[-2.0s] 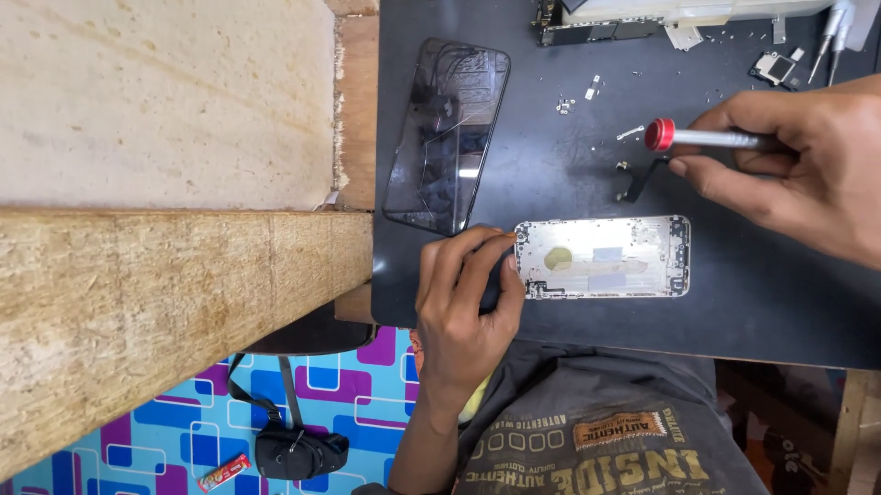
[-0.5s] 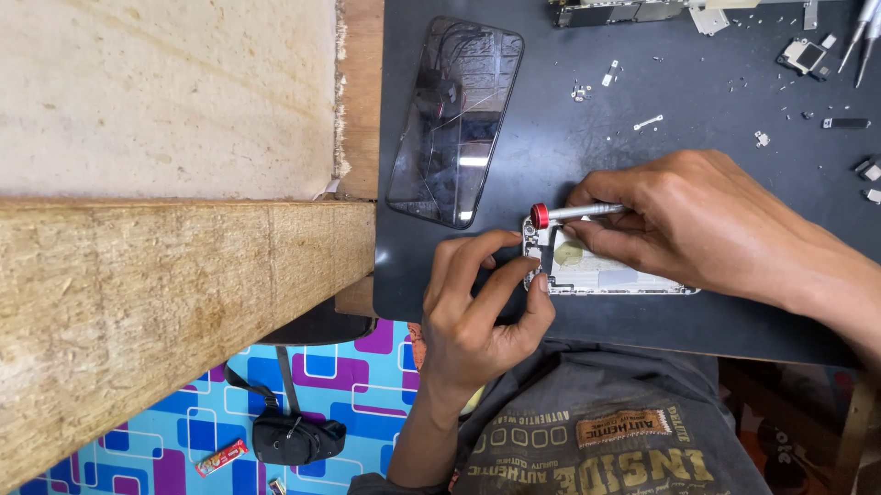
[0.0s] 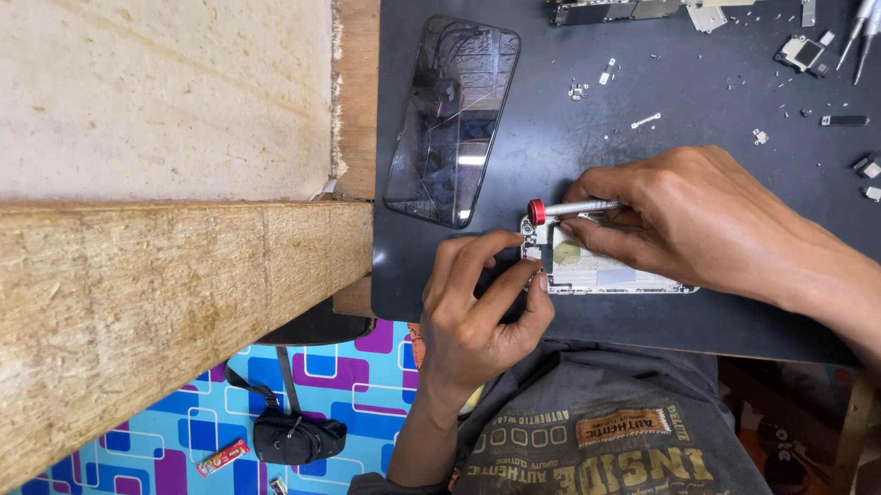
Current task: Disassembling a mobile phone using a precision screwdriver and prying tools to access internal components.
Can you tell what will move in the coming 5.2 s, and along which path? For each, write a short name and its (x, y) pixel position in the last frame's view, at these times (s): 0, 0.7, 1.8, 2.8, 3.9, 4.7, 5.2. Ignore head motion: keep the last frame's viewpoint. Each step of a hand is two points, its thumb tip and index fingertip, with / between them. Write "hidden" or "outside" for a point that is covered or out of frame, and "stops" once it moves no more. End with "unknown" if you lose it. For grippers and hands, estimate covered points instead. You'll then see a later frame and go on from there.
silver precision screwdriver with red cap: (592, 206) (589, 209) (603, 208) (617, 203) (615, 206) (600, 208) (598, 208)
left hand: (539, 270)/(536, 267) (538, 267)/(541, 251) stops
right hand: (572, 233)/(571, 216) (573, 232)/(570, 216) (580, 233)/(572, 207) (597, 234)/(585, 203) (594, 233)/(588, 209) (573, 232)/(575, 206) (574, 230)/(579, 206)

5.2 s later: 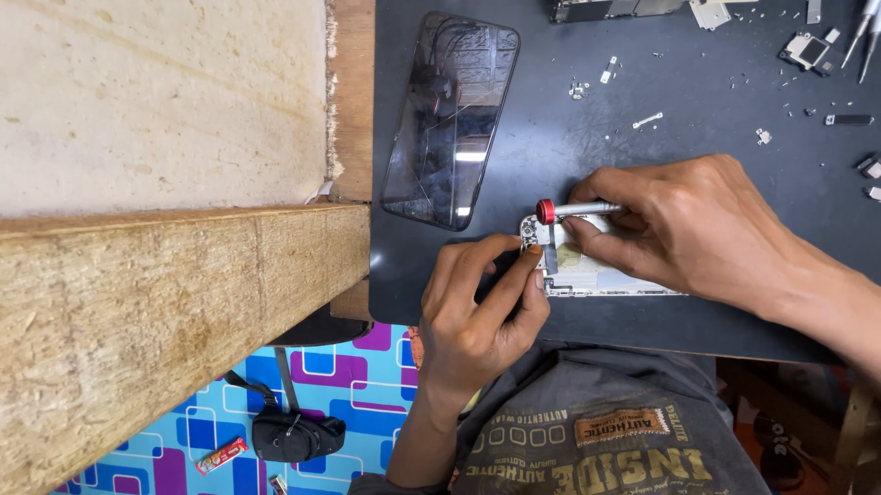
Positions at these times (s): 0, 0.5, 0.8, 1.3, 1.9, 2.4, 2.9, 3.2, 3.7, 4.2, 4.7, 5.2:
silver precision screwdriver with red cap: (599, 209) (624, 191) (610, 217) (587, 234) (565, 258) (563, 256) (578, 238) (572, 244) (576, 258) (563, 266) (665, 176) (622, 206)
silver phone rear housing: (607, 261) (609, 257) (602, 260) (587, 263) (576, 257) (577, 265) (589, 271) (581, 271) (577, 268) (576, 265) (613, 255) (612, 263)
left hand: (536, 268)/(538, 252) (545, 282)/(548, 262) (547, 277)/(547, 253) (543, 274)/(538, 257) (548, 276)/(528, 284) (537, 273)/(529, 273) (536, 272)/(534, 254) (536, 269)/(528, 269) (530, 267)/(529, 257) (530, 276)/(521, 287) (538, 275)/(535, 257) (565, 268)/(567, 233)
right hand: (575, 231)/(579, 207) (591, 219)/(585, 189) (594, 219)/(578, 213) (584, 234)/(554, 229) (565, 257)/(537, 235) (570, 256)/(537, 229) (575, 248)/(540, 224) (571, 251)/(544, 227) (579, 252)/(548, 243) (567, 264)/(538, 234) (638, 191)/(616, 171) (597, 236)/(584, 209)

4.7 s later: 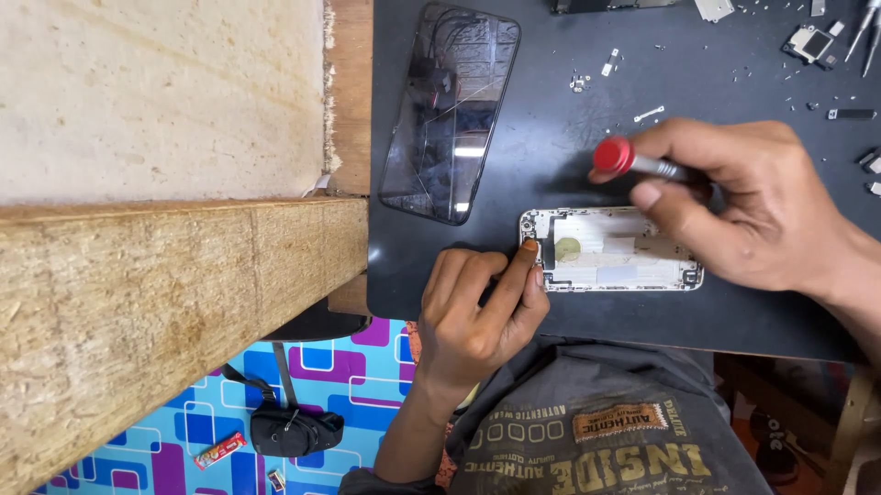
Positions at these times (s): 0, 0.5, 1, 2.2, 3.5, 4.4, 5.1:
silver precision screwdriver with red cap: (663, 169) (620, 200) (612, 206) (609, 206) (604, 202) (606, 207) (813, 96)
left hand: (535, 269)/(532, 251) (563, 262)/(565, 227) (576, 262)/(562, 229) (570, 253)/(564, 227) (568, 252)/(565, 221) (561, 232)/(549, 202) (570, 213)/(563, 214)
right hand: (637, 184)/(615, 164) (595, 230)/(582, 203) (601, 221)/(583, 210) (606, 221)/(587, 207) (586, 225)/(584, 206) (583, 226)/(587, 208) (724, 126)/(712, 90)

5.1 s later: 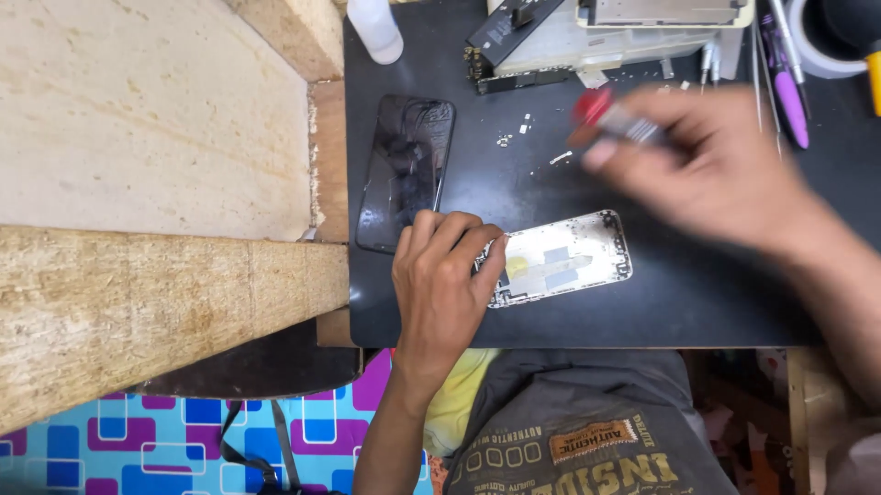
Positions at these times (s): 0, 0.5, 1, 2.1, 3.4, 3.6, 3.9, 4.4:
silver precision screwdriver with red cap: (641, 131) (816, 39) (631, 118) (612, 116) (602, 125) (605, 123) (617, 119) (726, 144)
black flex cable assembly: (501, 275) (517, 282) stops
left hand: (504, 235)/(498, 236) (509, 247)/(506, 249) (503, 255)/(504, 260) (501, 251)/(512, 239) (502, 252)/(512, 237) (501, 253)/(511, 238) stops
right hand: (591, 157)/(579, 133) outside/(805, 30) (609, 126)/(693, 44) (595, 124)/(647, 74) (597, 136)/(647, 62) (599, 135)/(649, 63) (605, 129)/(665, 57) (730, 137)/(791, 87)

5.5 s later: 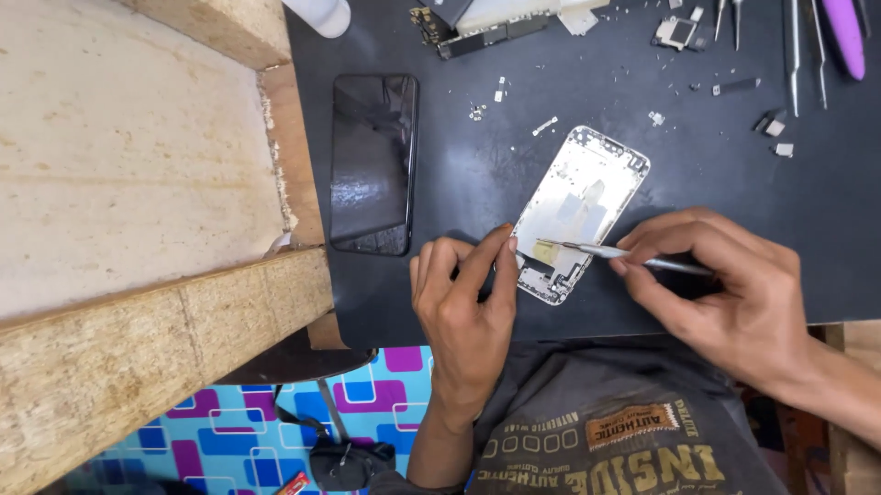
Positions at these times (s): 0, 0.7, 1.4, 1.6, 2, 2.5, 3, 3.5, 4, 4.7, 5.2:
silver precision screwdriver with red cap: (626, 256) (609, 249) (599, 248) (596, 248) (594, 248) (597, 248) (603, 237) (602, 231) (602, 231) (603, 229) (593, 247)
left hand: (510, 244)/(508, 231) (509, 240)/(516, 217) (510, 239)/(517, 216) (513, 239)/(517, 217) (511, 238)/(518, 218) (512, 237)/(516, 216) stops
right hand: (618, 269)/(631, 261) (607, 266)/(604, 254) (607, 271)/(603, 252) (606, 272)/(601, 253) (603, 275)/(597, 253) (612, 281)/(602, 250) (615, 264)/(610, 237) (608, 248)/(609, 224) (613, 248)/(605, 223) (612, 246)/(608, 224) (616, 277)/(602, 246)

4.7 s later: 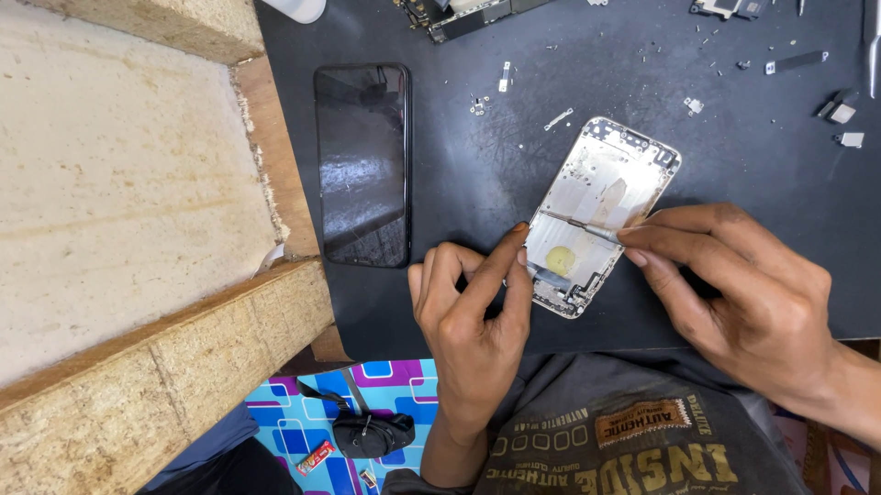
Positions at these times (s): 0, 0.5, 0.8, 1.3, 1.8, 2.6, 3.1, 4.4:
silver precision screwdriver with red cap: (624, 241) (612, 260) (609, 260) (606, 260) (601, 264) (609, 267) (606, 264) (601, 260)
right hand: (634, 260)/(630, 235) (638, 293)/(622, 260) (633, 295)/(617, 262) (627, 291)/(615, 259) (610, 293)/(602, 259) (594, 286)/(623, 258) (592, 282)/(620, 256) (588, 266)/(621, 251)

